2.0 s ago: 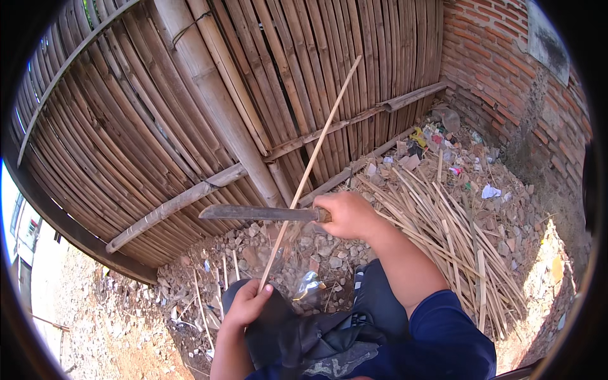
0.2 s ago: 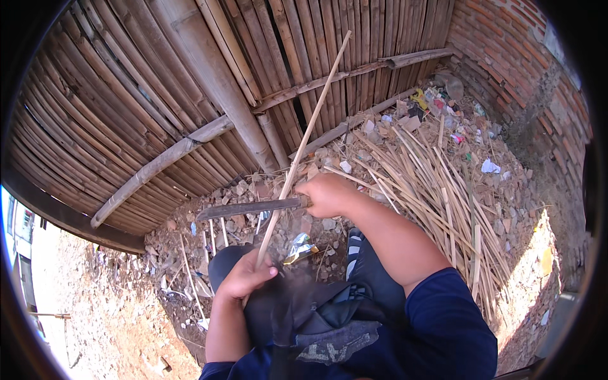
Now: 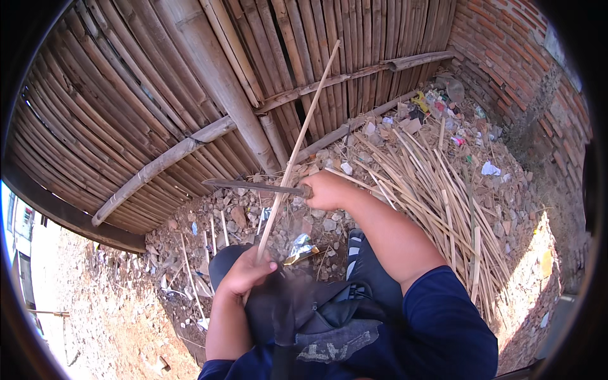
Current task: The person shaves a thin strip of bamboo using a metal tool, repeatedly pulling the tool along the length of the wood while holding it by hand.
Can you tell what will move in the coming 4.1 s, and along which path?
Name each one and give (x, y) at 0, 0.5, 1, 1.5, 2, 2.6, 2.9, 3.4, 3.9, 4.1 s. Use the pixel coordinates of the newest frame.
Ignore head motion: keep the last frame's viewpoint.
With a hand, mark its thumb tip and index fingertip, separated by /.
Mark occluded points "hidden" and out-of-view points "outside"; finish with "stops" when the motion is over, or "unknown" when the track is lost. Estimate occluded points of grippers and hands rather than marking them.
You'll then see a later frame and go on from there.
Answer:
thin bamboo strip: (295, 157) (301, 161) (302, 158) (301, 152) (321, 153) (323, 154) (308, 151) (300, 159) (300, 164) (305, 171)
machete with wooden handle: (261, 187) (272, 172) (265, 184) (268, 182) (304, 118) (338, 109) (282, 142) (292, 143) (286, 154) (269, 194)
left hand: (277, 267)/(268, 260) (279, 271)/(270, 262) (277, 272)/(269, 266) (275, 273)/(267, 265) (280, 285)/(270, 281) (283, 284)/(269, 275) (291, 258)/(281, 258) (289, 267)/(275, 262) (287, 266)/(281, 259) (293, 272)/(281, 261)
right hand: (310, 202)/(303, 190) (322, 188)/(314, 177) (316, 193)/(310, 179) (320, 196)/(312, 178) (322, 172)/(322, 159) (320, 156)/(327, 158) (311, 177)/(313, 166) (325, 174)/(325, 160) (323, 182)/(322, 168) (318, 205)/(315, 190)

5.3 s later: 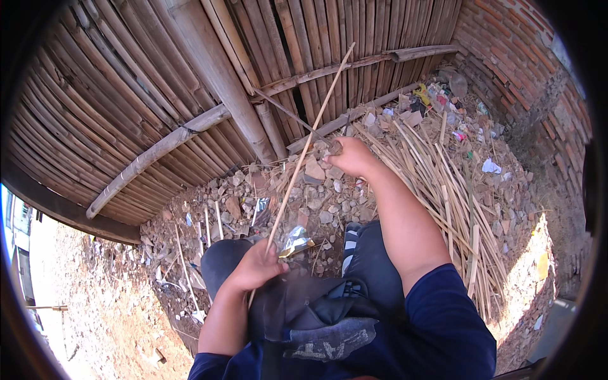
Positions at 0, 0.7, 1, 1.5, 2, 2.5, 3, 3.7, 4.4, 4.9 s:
machete with wooden handle: (299, 121) (299, 124) (266, 183) (286, 142) (283, 152) (280, 156) (280, 157) (269, 169) (283, 143) (272, 168)
right hand: (326, 163)/(328, 147) (330, 165)/(333, 148) (312, 197)/(310, 178) (323, 172)/(325, 153) (323, 179)/(322, 162) (320, 180)/(320, 162) (319, 182)/(320, 165) (314, 189)/(310, 170) (321, 173)/(320, 154) (316, 187)/(315, 169)

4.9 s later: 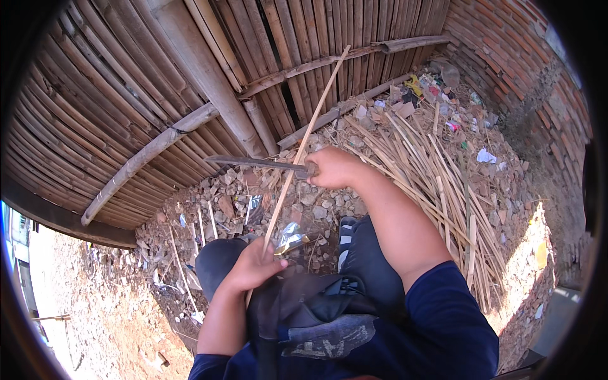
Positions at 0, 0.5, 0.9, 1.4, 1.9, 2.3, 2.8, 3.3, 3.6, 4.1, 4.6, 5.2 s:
machete with wooden handle: (266, 163) (268, 167) (277, 142) (277, 141) (264, 170) (264, 169) (265, 170) (265, 170) (268, 168) (266, 169) (276, 155) (265, 169)

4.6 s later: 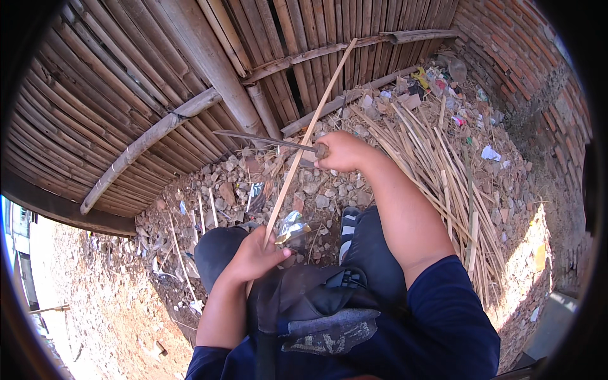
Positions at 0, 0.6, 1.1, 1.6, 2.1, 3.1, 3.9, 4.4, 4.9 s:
machete with wooden handle: (276, 142) (265, 157) (270, 154) (275, 146) (269, 158) (282, 134) (291, 125) (280, 141) (273, 151)
right hand: (318, 168)/(318, 152) (314, 177)/(311, 157) (315, 173)/(314, 155) (317, 168)/(314, 150) (316, 177)/(312, 157) (323, 164)/(325, 146) (326, 156)/(328, 139) (323, 167)/(320, 148) (319, 172)/(319, 154)

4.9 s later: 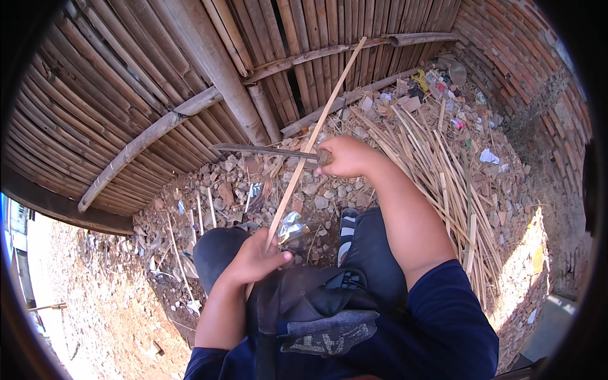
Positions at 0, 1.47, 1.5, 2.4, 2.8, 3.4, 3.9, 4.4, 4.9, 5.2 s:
machete with wooden handle: (275, 151) (282, 142) (281, 141) (291, 131) (278, 147) (275, 156) (279, 149) (275, 157) (287, 134) (282, 142)
right hand: (321, 173)/(321, 154) (323, 168)/(323, 152) (323, 168)/(323, 152) (329, 163)/(328, 145) (323, 171)/(320, 150) (321, 176)/(319, 155) (323, 171)/(322, 149) (319, 177)/(319, 156) (327, 165)/(328, 147) (324, 166)/(323, 149)

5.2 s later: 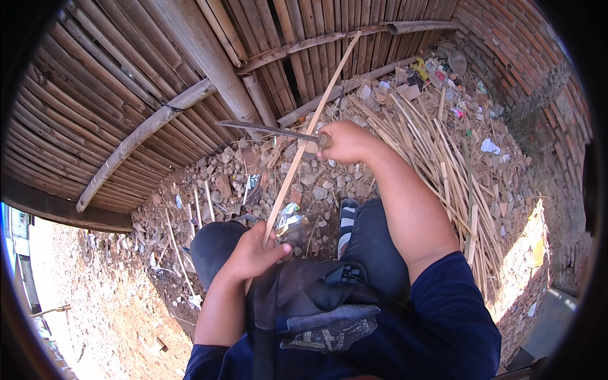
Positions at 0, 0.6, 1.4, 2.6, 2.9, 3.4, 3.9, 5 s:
thin bamboo strip: (307, 136) (306, 137) (305, 131) (304, 129) (306, 126) (300, 126) hidden (302, 128)
machete with wooden handle: (278, 132) (278, 133) (268, 146) (264, 156) (312, 81) (275, 120) (265, 144) (267, 148)
right hand: (322, 156)/(320, 139) (321, 157)/(320, 139) (319, 164)/(318, 144) (317, 171)/(313, 150) (338, 127)/(344, 110) (320, 151)/(320, 131) (316, 160)/(315, 143) (316, 165)/(316, 144)

